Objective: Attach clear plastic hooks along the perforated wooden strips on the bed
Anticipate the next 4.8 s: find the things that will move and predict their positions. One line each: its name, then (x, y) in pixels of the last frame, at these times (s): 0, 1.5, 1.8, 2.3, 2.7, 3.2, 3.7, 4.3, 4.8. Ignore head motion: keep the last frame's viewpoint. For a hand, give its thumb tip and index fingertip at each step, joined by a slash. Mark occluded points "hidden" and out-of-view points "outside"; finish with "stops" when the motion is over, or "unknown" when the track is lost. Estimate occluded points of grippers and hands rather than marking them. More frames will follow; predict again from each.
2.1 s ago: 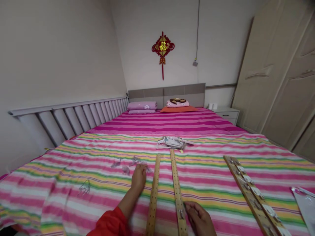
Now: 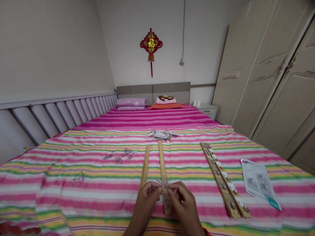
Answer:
clear plastic adhesive hook: (163, 187) (163, 169) (166, 169) (163, 174) (162, 168) (163, 168) (163, 170) stops
left hand: (164, 187)/(161, 189) (164, 165)/(161, 167) (164, 168)/(161, 169) (162, 171)/(162, 170) (161, 164)/(159, 168) (164, 165)/(162, 167) (162, 167)/(161, 168) (161, 168)/(160, 169) (160, 169)/(160, 169)
right hand: (169, 189)/(168, 190) (167, 171)/(168, 174) (170, 165)/(170, 169) (165, 169)/(166, 173) (167, 164)/(168, 170) (166, 166)/(169, 171) stops

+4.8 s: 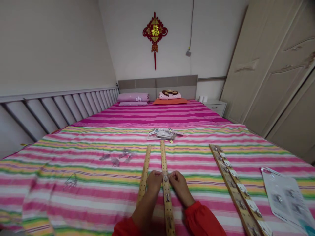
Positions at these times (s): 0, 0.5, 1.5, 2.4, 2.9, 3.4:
clear plastic adhesive hook: (128, 157) (128, 157) (125, 156) (141, 178) (155, 196) (165, 191)
left hand: (162, 174)/(162, 175) (153, 166)/(154, 169) (126, 157)/(125, 160) (140, 178)/(139, 180) (149, 192)/(148, 189) (159, 195)/(158, 193)
right hand: (169, 174)/(171, 179) (171, 174)/(173, 181) (171, 174)/(173, 181) (172, 174)/(174, 182) (172, 185)/(172, 192) unknown

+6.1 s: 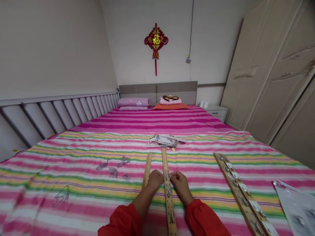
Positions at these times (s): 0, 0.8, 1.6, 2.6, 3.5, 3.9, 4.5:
perforated wooden strip: (168, 191) (168, 191) (168, 191) (168, 191) (169, 193) (169, 199) (169, 199)
clear plastic adhesive hook: (166, 177) (167, 186) stops
clear plastic adhesive hook: (125, 176) (125, 175) (139, 198) (173, 226) (163, 215) (170, 216) (168, 189)
left hand: (164, 177)/(163, 178) (125, 177)/(129, 176) (142, 203)/(141, 199) (175, 226)/(168, 210) (164, 219)/(161, 219) (169, 214)/(165, 224) (168, 189)/(168, 192)
right hand: (169, 173)/(171, 177) (176, 180)/(176, 186) (180, 188)/(181, 194) (181, 224)/(181, 225) outside outside (173, 192)/(172, 192)

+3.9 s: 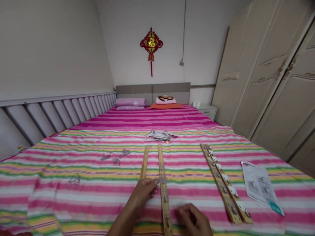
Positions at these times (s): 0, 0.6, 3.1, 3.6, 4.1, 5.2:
clear plastic adhesive hook: (162, 180) (161, 165) (161, 158) stops
clear plastic adhesive hook: (125, 152) (125, 152) (125, 152) (125, 152) (126, 152) (152, 165)
left hand: (161, 179)/(159, 187) (162, 166)/(161, 168) (159, 157)/(158, 159) (126, 154)/(128, 154) (124, 153)/(125, 154) (148, 164)/(149, 156)
right hand: (178, 204)/(178, 204) (164, 166)/(164, 168) (162, 153)/(165, 158) (169, 164)/(170, 170) (169, 164)/(170, 171) (156, 166)/(156, 168)

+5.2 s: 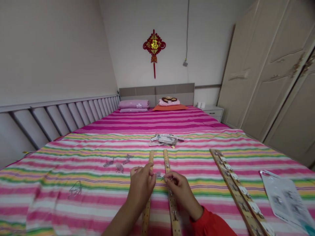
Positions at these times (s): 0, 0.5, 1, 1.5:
clear plastic adhesive hook: (159, 176) (170, 181) (169, 186) (171, 184)
left hand: (154, 174)/(155, 165) (164, 190)/(172, 179) (161, 189)/(170, 174) (167, 185)/(164, 163)
right hand: (164, 177)/(164, 179) (175, 176)/(174, 189) (175, 193)/(172, 188) (177, 184)/(177, 188)

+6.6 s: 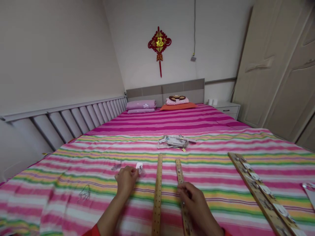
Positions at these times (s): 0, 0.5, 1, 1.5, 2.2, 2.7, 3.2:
clear plastic adhesive hook: (139, 167) (142, 176) (143, 178) (153, 176) (175, 188) (181, 186) (179, 190)
clear plastic adhesive hook: (138, 171) (135, 175) stops
left hand: (137, 169)/(136, 173) (139, 179)/(139, 181) (136, 180)/(137, 183) (136, 185)/(138, 189) (166, 190)/(168, 187) (173, 185)/(175, 187) (173, 191)/(176, 195)
right hand: (178, 189)/(177, 190) (145, 181)/(145, 181) (148, 183)/(143, 179) (157, 181)/(152, 162) (178, 191)/(172, 172) (185, 189)/(181, 173) (184, 192)/(180, 198)

